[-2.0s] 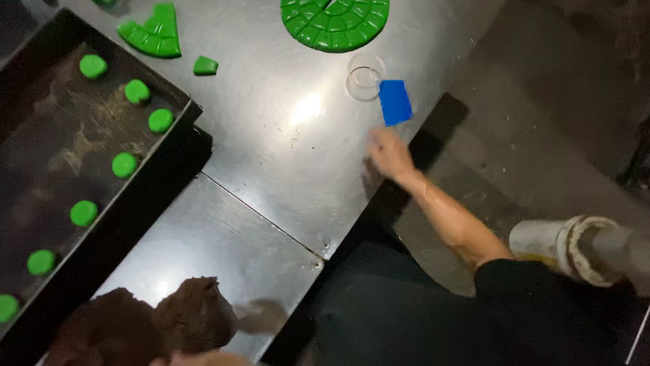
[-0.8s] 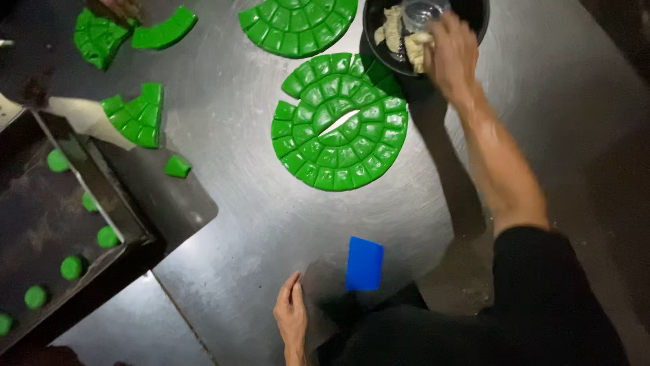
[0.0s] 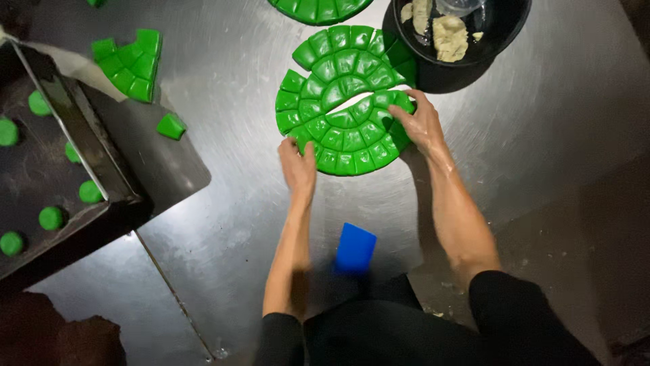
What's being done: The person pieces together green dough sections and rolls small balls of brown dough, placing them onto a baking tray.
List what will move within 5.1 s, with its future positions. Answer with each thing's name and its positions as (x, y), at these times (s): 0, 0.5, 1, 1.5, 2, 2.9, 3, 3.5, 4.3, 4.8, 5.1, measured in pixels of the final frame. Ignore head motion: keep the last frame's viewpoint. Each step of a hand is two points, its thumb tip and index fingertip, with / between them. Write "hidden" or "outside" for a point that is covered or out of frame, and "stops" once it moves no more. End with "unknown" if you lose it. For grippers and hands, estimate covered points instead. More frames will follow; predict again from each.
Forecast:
scored green dough slab: (353, 137) (372, 110) (312, 203) (159, 268) (180, 258) stops
small green dough piece: hidden hidden hidden (148, 310) (144, 364) outside outside outside outside outside outside
pinch of brown dough: hidden hidden hidden hidden hidden hidden (82, 317) outside (130, 358) hidden hidden
left hand: (308, 144)/(293, 141) (347, 112)/(331, 96) (277, 209)/(275, 192) (160, 303)/(147, 303) (159, 345)/(157, 333) outside outside outside (135, 350)/(131, 336) outside outside
right hand: (388, 109)/(397, 100) (385, 100)/(383, 94) (347, 187)/(331, 177) (184, 288)/(169, 274) (170, 344)/(163, 326) (67, 330)/(67, 316) (80, 325)/(80, 315) outside (117, 353)/(110, 343) outside outside

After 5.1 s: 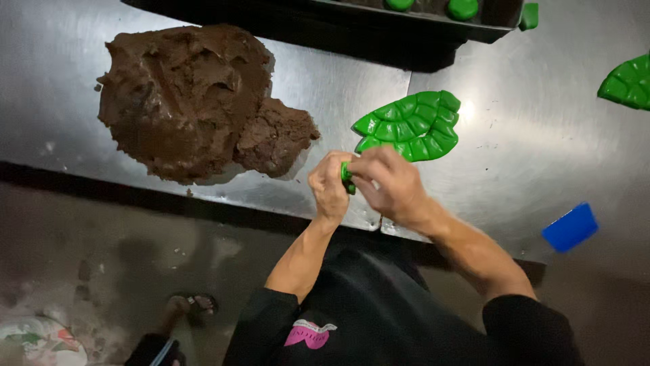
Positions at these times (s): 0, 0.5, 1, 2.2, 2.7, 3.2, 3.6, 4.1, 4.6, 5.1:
small green dough piece: (347, 174) (396, 199) (429, 204) (425, 210) outside outside hidden hidden hidden hidden
small green dough piece: hidden hidden (374, 143) (312, 192) (273, 189) (310, 153) (398, 171) (265, 197) (266, 166) (346, 166)
pinch of brown dough: hidden hidden hidden hidden hidden hidden hidden hidden (300, 119) (351, 169)
left hand: (336, 157)/(352, 161) (376, 179)/(390, 173) (384, 161)/(378, 161) (316, 189)/(309, 183) (273, 185)/(270, 177) (299, 151)/(306, 149) (379, 162)/(382, 163) (271, 194)/(263, 185) (265, 171)/(261, 160) (339, 165)/(345, 161)
right hand: (353, 180)/(352, 162) (391, 203)/(390, 185) (433, 219)/(426, 206) (426, 220)/(428, 205) outside (315, 149)/(314, 137) (420, 140)/(415, 163) (272, 118)/(266, 104) (305, 126)/(302, 118) (361, 167)/(355, 152)

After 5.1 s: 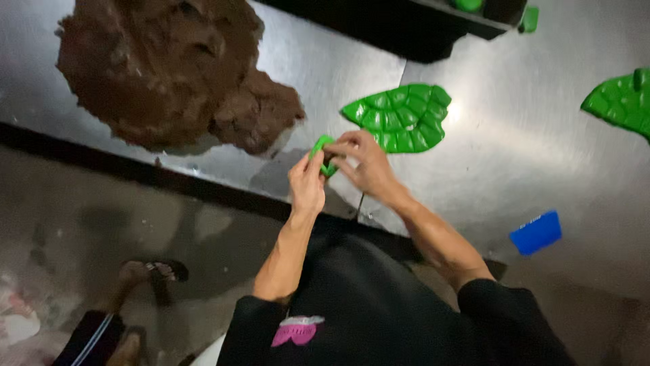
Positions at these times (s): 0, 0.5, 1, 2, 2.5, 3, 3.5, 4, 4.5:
small green dough piece: (324, 155) (326, 144) (298, 132) (363, 169) (407, 207) (406, 145) (405, 73) outside outside
small green dough piece: hidden hidden hidden hidden (371, 113) (320, 151) (304, 162) (300, 149) (396, 163)
left hand: (318, 153)/(325, 149) (325, 159)/(319, 135) (286, 114)/(306, 122) (355, 155)/(374, 162) (372, 116)/(364, 100) (323, 166)/(322, 152) (305, 162)/(299, 157) (296, 147)/(296, 141) (381, 149)/(376, 159)
right hand: (339, 157)/(334, 140) (335, 165)/(325, 155) (299, 148)/(293, 131) (369, 188)/(368, 178) (410, 221)/(403, 208) (381, 182)/(388, 159) (407, 110)/(407, 95) (360, 43)/(362, 37) (419, 135)/(407, 151)

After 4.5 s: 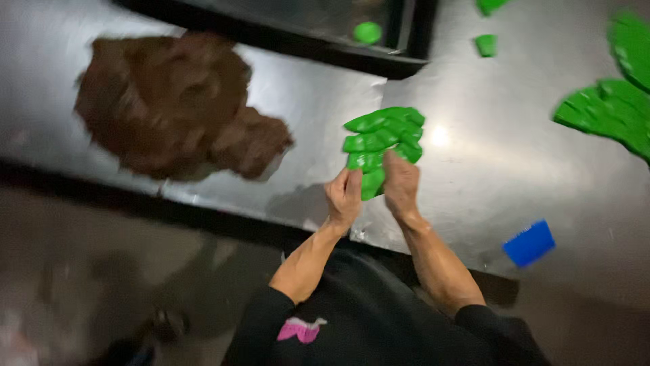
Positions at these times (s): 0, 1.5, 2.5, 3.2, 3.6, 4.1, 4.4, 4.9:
small green dough piece: (372, 184) (318, 179) (239, 141) (337, 192) (334, 181) (383, 215) (385, 214) (390, 212)
left hand: (355, 172)/(353, 182) (314, 181)/(321, 176) (258, 141)/(273, 150) (324, 173)/(342, 169) (329, 166)/(350, 171) (324, 199)/(327, 195) (314, 171)/(311, 163) (370, 168)/(358, 162)
right hand: (389, 157)/(381, 172) (332, 189)/(325, 173) (269, 161)/(258, 149) (342, 201)/(337, 196) (344, 197)/(337, 187) (387, 245)/(381, 231) (363, 200)/(369, 176) (360, 204)/(368, 177)

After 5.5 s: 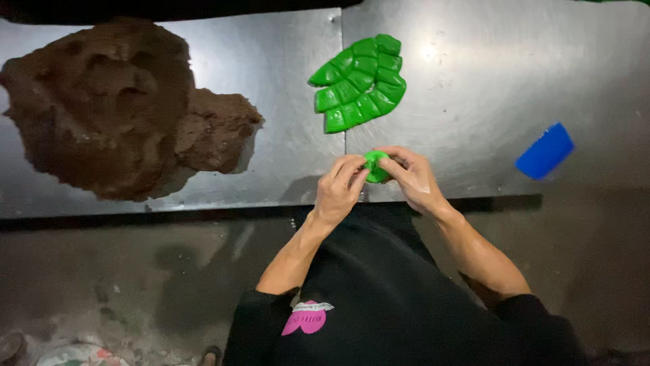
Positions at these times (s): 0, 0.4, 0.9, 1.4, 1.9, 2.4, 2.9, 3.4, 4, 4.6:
small green dough piece: (377, 167) (335, 141) outside hidden hidden hidden outside stops
small green dough piece: hidden hidden hidden (337, 113) (300, 175) (275, 166) (201, 143) (159, 185) (242, 144) (284, 138)
left hand: (366, 171)/(363, 160) (321, 149)/(316, 146) (259, 158)/(252, 159) (344, 120)/(331, 116) (298, 183)/(286, 170) (271, 169)/(269, 153) (212, 158)/(203, 146) (169, 186)/(159, 177) (243, 146)/(254, 134) (290, 137)/(282, 119)
right hand: (382, 161)/(375, 153) (334, 136)/(333, 126) outside (380, 145)/(378, 136) (327, 160)/(322, 143) (288, 163)/(281, 147) (226, 146)/(221, 142) (214, 100)/(220, 93) (258, 144)/(243, 128) (290, 126)/(285, 115)

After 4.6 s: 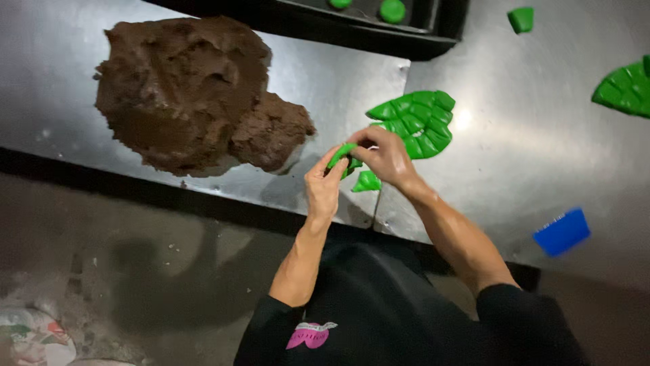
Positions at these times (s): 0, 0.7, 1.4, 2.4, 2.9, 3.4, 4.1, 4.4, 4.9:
small green dough piece: (344, 159) (274, 132) (378, 175) (422, 200) (418, 211) outside hidden hidden hidden
small green dough piece: (367, 182) (367, 182) hidden (360, 188) (294, 186) (263, 166) (394, 160) (299, 164) (255, 166)
left hand: (346, 160)/(342, 142) (269, 124)/(290, 132) (361, 160)/(380, 161) (363, 183)/(357, 178) (287, 169)/(287, 170) (260, 167)/(259, 157) (387, 155)/(382, 163) (304, 166)/(304, 155) (256, 170)/(251, 160)
right hand: (352, 150)/(350, 139) (280, 137)/(277, 127) (378, 182)/(381, 176) (430, 193)/(434, 172) (427, 217)/(426, 205) outside (400, 134)/(387, 145) (318, 193)/(304, 186) (318, 136)/(316, 127)

